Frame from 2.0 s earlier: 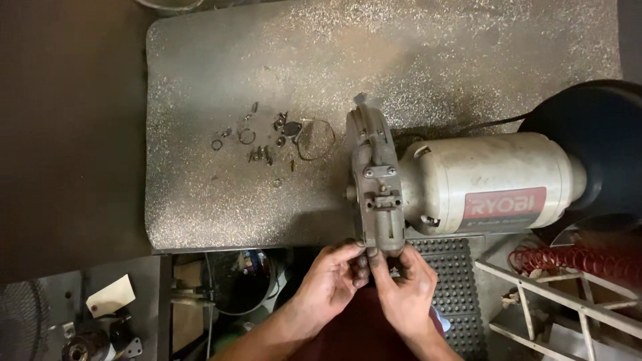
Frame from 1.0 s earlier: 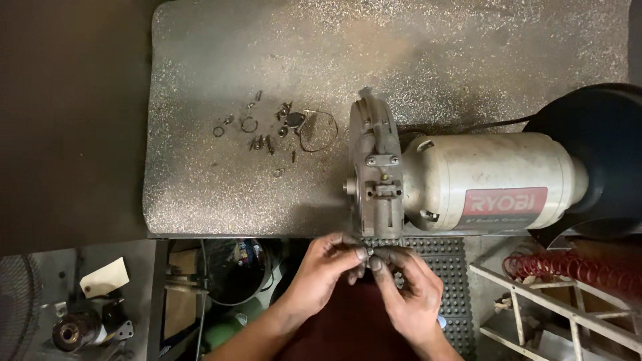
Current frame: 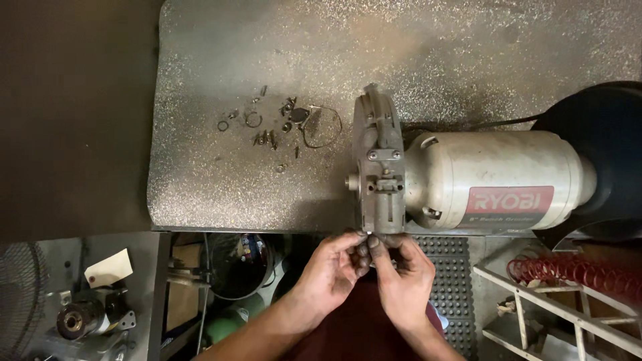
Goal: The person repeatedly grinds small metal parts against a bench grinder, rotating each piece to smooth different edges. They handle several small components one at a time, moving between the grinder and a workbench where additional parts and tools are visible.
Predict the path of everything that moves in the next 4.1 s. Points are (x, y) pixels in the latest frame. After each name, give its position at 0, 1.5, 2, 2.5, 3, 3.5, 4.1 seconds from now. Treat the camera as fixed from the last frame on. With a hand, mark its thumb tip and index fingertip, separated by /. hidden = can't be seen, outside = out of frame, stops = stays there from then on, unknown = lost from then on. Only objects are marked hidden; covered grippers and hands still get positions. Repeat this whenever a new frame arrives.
small metal nut: (369, 234) (371, 236) (372, 256) (367, 238) (372, 236) (374, 249) (369, 238)
left hand: (361, 238)/(363, 236) (365, 241)/(367, 240) (368, 260)/(366, 263) (360, 235)/(360, 237) (366, 241)/(367, 241) (368, 250)/(364, 251) (364, 235)/(363, 236)
right hand: (377, 241)/(375, 246) (376, 243)/(379, 245) (379, 264)/(380, 258) (375, 249)/(371, 239) (382, 248)/(378, 243) (381, 255)/(384, 257) (377, 253)/(372, 242)

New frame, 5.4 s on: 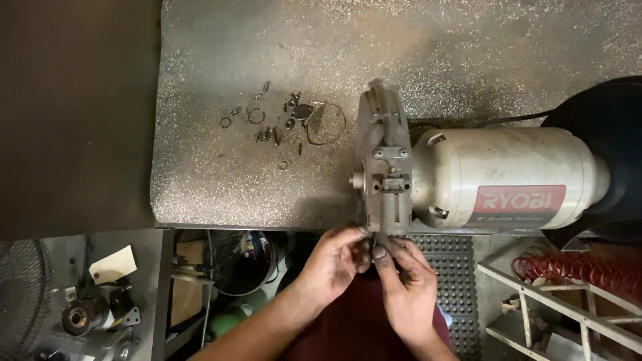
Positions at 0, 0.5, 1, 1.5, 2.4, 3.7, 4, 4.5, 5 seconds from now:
small metal nut: (372, 236) (373, 237) (379, 248) (374, 236) (377, 248) (373, 246) (369, 243) (370, 236) (371, 234)
left hand: (367, 231)/(366, 234) (366, 231)/(367, 233) (375, 251)/(373, 251) (365, 233)/(364, 236) (372, 254)/(370, 244) (369, 249)/(365, 248) (364, 252)/(361, 247) (364, 236)/(356, 238) (366, 235)/(358, 239)
right hand: (377, 251)/(376, 236) (381, 248)/(375, 243) (385, 254)/(387, 255) (382, 252)/(376, 236) (382, 255)/(382, 252) (377, 255)/(377, 252) (374, 251)/(370, 251) (374, 239)/(372, 237) (375, 238)/(374, 237)

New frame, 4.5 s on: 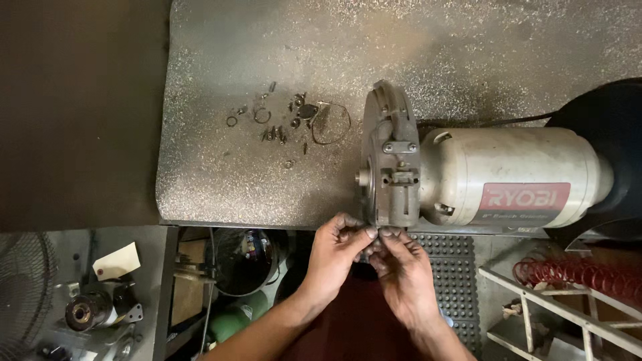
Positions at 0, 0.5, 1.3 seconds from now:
small metal nut: (379, 233) (380, 230) (302, 303)
left hand: (373, 233)/(365, 234) (375, 232)/(367, 235) (290, 305)/(295, 289)
right hand: (382, 235)/(380, 233) (383, 234)/(383, 234) (312, 301)/(308, 297)

